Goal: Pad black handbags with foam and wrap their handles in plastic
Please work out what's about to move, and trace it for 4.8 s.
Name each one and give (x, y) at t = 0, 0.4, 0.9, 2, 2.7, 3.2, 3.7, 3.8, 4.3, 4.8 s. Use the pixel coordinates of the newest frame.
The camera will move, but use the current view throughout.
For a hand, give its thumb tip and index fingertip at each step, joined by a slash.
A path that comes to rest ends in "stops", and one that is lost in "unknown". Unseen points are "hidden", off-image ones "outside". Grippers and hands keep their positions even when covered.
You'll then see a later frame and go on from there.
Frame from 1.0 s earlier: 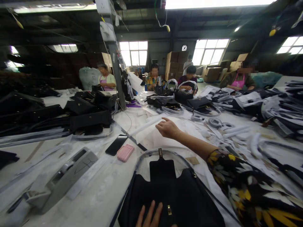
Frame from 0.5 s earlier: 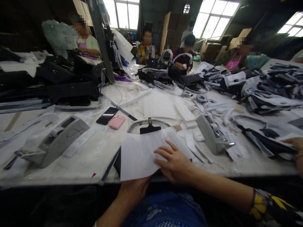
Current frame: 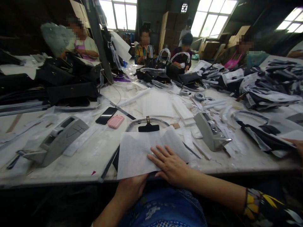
black handbag with plastic-wrapped handle: (151, 151) (151, 150) (151, 150) (151, 150) (151, 150) (151, 144) (152, 138) (151, 138) (151, 144) (152, 150)
thin translucent white sheet: (149, 151) (150, 146) (151, 147) (151, 147) (152, 149) (151, 141) (152, 137) (152, 137) (152, 141) (156, 148)
left hand: (144, 178)/(152, 168) (153, 164)/(157, 153) (150, 163)/(150, 150) (151, 165)/(152, 152) (149, 166)/(151, 152) (140, 147)/(144, 144) (144, 138)/(143, 136) (144, 138)/(144, 137) (145, 137)/(147, 139) (152, 166)/(155, 148)
right hand: (155, 177)/(148, 157) (156, 175)/(149, 155) (164, 160)/(152, 154) (159, 161)/(150, 150) (161, 162)/(153, 151) (166, 147)/(160, 142) (163, 136)/(160, 136) (163, 135)/(160, 136) (162, 139)/(153, 134) (160, 137)/(153, 132)

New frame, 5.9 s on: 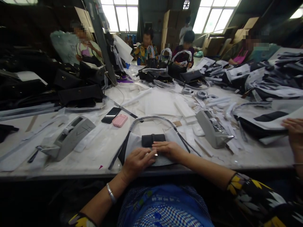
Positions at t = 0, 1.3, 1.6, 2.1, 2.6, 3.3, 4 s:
rectangular white foam pad: (185, 108) (185, 108) (185, 108) (185, 108) (185, 106) (175, 97) (152, 151)
left hand: (153, 159)/(155, 151) (152, 160)/(158, 157) stops
right hand: (158, 151)/(151, 150) (155, 152)/(154, 153) (155, 153)/(154, 153) (166, 117)/(166, 116) (183, 110)/(185, 107) (180, 106)/(180, 98) (163, 158)/(155, 146)

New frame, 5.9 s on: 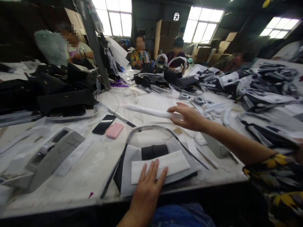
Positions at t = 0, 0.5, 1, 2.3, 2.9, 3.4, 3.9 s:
black handbag with plastic-wrapped handle: (156, 161) (157, 164) (159, 166) (157, 166) (157, 165) (156, 166) (155, 168)
thin translucent white sheet: (133, 157) (135, 160) (137, 170) (137, 170) (137, 170) (137, 170) (134, 179)
rectangular white foam pad: (160, 167) (167, 170) (169, 177) (169, 174) (169, 175) (168, 176) (167, 181)
long white foam roll: (154, 113) (176, 199) hidden hidden hidden hidden hidden
left hand: (155, 180)/(167, 169) (160, 179)/(167, 164) (155, 179)/(167, 170) (161, 182)/(170, 167) (160, 183)/(170, 169) (160, 182)/(174, 171) (164, 185)/(174, 174)
right hand: (172, 119)/(168, 114) (191, 198)/(183, 189) (188, 186)/(178, 179) (198, 176)/(197, 172) (187, 178)/(179, 172) (195, 190)/(197, 191) (195, 197)/(196, 192)

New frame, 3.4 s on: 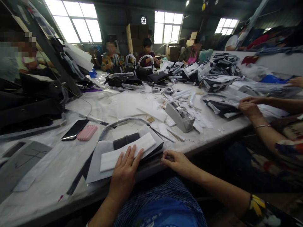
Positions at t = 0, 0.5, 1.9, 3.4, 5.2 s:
black handbag with plastic-wrapped handle: (127, 151) (125, 152) (121, 137) (120, 135) (120, 151)
thin translucent white sheet: (98, 158) (96, 162) (106, 134) (105, 129) (85, 161)
rectangular white foam pad: (128, 152) (124, 153) (111, 130) (109, 128) (117, 150)
long white foam roll: hidden hidden (132, 133) (125, 132) hidden
translucent wrapping strip: (164, 132) (164, 132) (164, 132) (150, 159) (147, 180)
left hand: (131, 164)/(143, 150) (136, 165)/(140, 151) (115, 155)/(106, 143) (115, 152)/(102, 139) (126, 159)/(131, 147)
right hand: (161, 160)/(164, 161) (153, 162)/(157, 159) (154, 127)/(154, 123) (134, 131)/(129, 129) unknown

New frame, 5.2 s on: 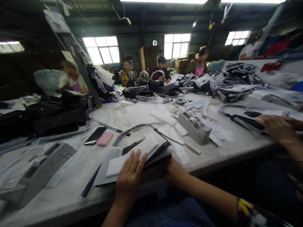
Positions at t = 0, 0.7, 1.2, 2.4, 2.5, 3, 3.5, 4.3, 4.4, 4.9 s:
rectangular white foam pad: (133, 156) (132, 166) (132, 166) (132, 166) (132, 166) (132, 166) (129, 167) (131, 165) stops
translucent wrapping strip: (161, 190) (144, 139) (151, 142) (158, 172) (158, 173) (157, 166) (152, 158) (153, 158) (154, 159) (159, 190)
left hand: (140, 166)/(146, 154) (137, 180)/(149, 169) (136, 179)/(147, 167) (150, 183)/(155, 169) (149, 184)/(155, 169) (155, 179)/(155, 168) (150, 176)/(155, 170) stops

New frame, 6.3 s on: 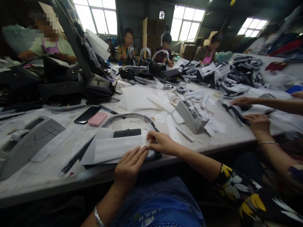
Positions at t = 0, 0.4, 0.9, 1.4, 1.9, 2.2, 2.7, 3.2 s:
piece of clear tape: hidden hidden hidden (210, 114) (208, 129) (211, 131) (184, 161) (146, 146)
right hand: (148, 146)/(148, 141) (183, 122)/(181, 118) (192, 110)/(195, 113) (212, 109)/(210, 114) (210, 127)/(210, 129) (215, 130)/(213, 131) (190, 169)/(184, 167) (150, 155)/(150, 154)

